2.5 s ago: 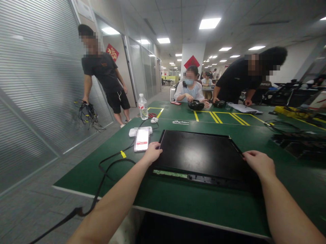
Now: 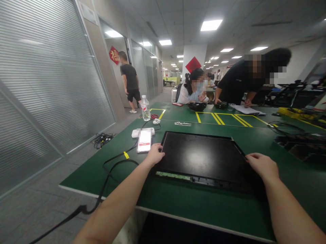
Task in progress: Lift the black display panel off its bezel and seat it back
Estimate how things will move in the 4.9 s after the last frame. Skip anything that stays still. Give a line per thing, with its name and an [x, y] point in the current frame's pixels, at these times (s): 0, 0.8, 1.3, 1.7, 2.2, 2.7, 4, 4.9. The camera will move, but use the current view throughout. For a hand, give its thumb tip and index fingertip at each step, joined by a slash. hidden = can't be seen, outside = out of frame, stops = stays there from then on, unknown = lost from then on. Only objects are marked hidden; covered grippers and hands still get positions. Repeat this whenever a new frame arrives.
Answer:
black display panel: [203, 156] [204, 157] [204, 157] [204, 157] [202, 157] [199, 157] [199, 152] [198, 150]
left hand: [163, 155]/[165, 151] [165, 154]/[163, 151] [165, 156]/[163, 151] [165, 157]/[165, 151] [160, 152]/[160, 149] [159, 151]/[162, 151] [169, 145]/[162, 141] [169, 143]/[168, 140]

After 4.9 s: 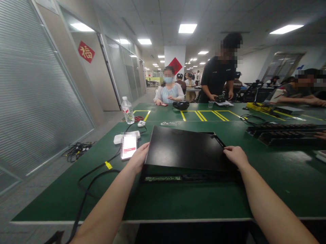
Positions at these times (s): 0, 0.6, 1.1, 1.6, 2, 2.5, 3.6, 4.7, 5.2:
black display panel: [185, 148] [183, 146] [184, 144] [185, 139] [190, 138] [217, 132] [245, 137] [239, 134] [238, 134]
left hand: [156, 145]/[155, 143] [149, 140]/[153, 138] [154, 146]/[155, 136] [141, 141]/[144, 133] [145, 138]/[146, 137] [159, 157]/[158, 151] [158, 161]/[159, 154] stops
right hand: [224, 151]/[223, 150] [222, 150]/[220, 150] [223, 148]/[222, 146] [224, 140]/[217, 139] [235, 137]/[223, 137] [249, 141]/[251, 141] [249, 145]/[269, 147] [236, 141]/[249, 144] [236, 141]/[249, 142]

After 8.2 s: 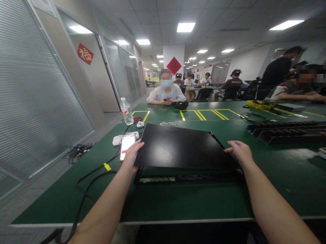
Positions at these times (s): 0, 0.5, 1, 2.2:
left hand: [145, 143]/[146, 138] [147, 144]/[148, 139] [150, 147]/[151, 142] [151, 149]/[148, 145]
right hand: [228, 142]/[226, 143] [229, 145]/[227, 144] [226, 146]/[226, 145] [223, 146]/[223, 149]

